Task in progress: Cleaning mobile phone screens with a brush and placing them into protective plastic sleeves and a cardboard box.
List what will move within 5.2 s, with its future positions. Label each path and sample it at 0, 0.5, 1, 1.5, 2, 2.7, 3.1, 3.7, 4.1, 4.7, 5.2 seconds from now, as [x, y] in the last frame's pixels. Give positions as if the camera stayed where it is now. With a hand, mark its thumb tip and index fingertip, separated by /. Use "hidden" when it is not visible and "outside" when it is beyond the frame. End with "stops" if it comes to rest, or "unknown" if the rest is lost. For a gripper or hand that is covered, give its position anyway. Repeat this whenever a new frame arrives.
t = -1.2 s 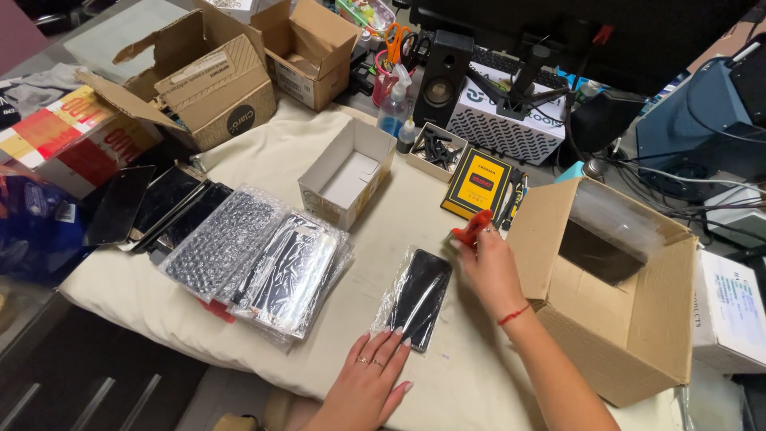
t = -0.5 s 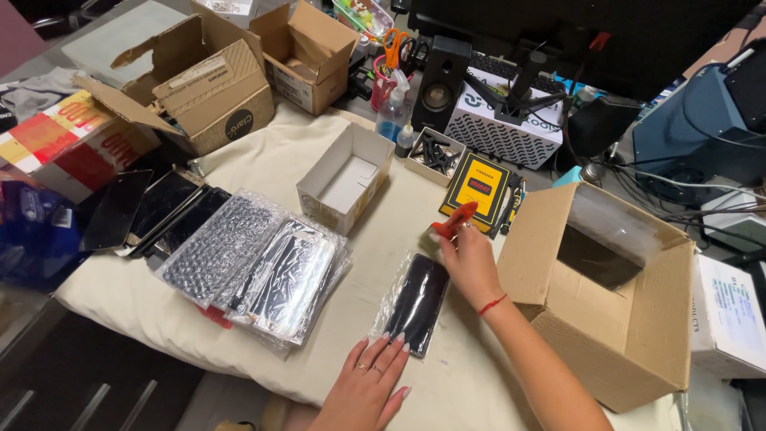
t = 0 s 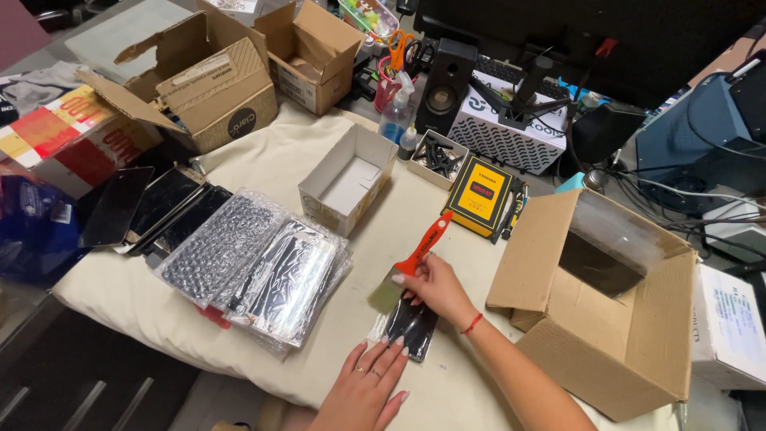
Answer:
paintbrush with red-orange handle: [410, 262] [414, 270] [400, 300] [422, 271] [429, 314] [458, 258] [438, 341] [463, 252] [468, 274] [466, 275] [476, 274]
left hand: [407, 393]/[406, 356] [409, 392]/[408, 355] [408, 392]/[409, 348] [408, 392]/[408, 354] [406, 392]/[406, 361] [407, 392]/[407, 358] [407, 391]/[406, 358] [402, 372]/[396, 339] [412, 355]/[369, 336] [423, 359]/[373, 329] [420, 329]/[398, 342]
right hand: [394, 277]/[405, 269] [421, 269]/[417, 258] [381, 316]/[410, 324] [425, 274]/[427, 272] [414, 326]/[420, 332] [454, 259]/[468, 267] [431, 349]/[446, 351] [445, 254]/[454, 260] [447, 274]/[453, 277] [443, 275]/[450, 276] [458, 270]/[464, 265]

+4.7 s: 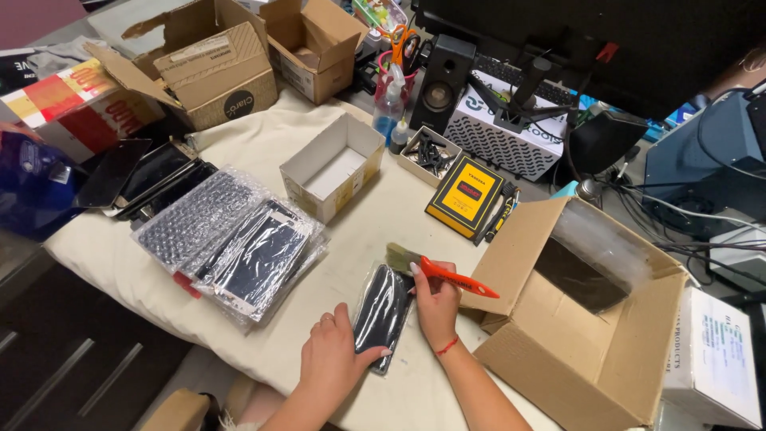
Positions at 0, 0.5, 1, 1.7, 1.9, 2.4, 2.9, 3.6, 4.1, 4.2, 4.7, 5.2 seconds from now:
paintbrush with red-orange handle: [438, 271] [450, 271] [469, 272] [416, 294] [381, 297] [436, 242] [394, 303] [445, 275] [459, 266] [458, 246] [411, 248] [418, 248]
black phone screen in clear plastic sleeve: [383, 316] [389, 309] [382, 297] [375, 318] [380, 311] [380, 311] [380, 311] [380, 311] [380, 311] [380, 311] [380, 311] [370, 367]
left hand: [389, 351]/[343, 315] [386, 319]/[363, 330] [382, 328]/[382, 302] [356, 381]/[348, 360] [353, 379]/[348, 358] [342, 374]/[348, 359] [320, 363]/[329, 334] [339, 373]/[357, 346] [339, 372]/[356, 345] [340, 373]/[356, 346] [340, 370]/[356, 344] outside/[351, 378]
right hand: [415, 268]/[423, 270] [431, 265]/[439, 261] [451, 263]/[462, 260] [388, 299]/[396, 287] [361, 309]/[365, 305] [415, 249]/[424, 256] [375, 311]/[381, 321] [418, 284]/[418, 287] [439, 275]/[456, 284] [443, 260]/[457, 263] [407, 263]/[412, 261] [406, 344]/[414, 338]

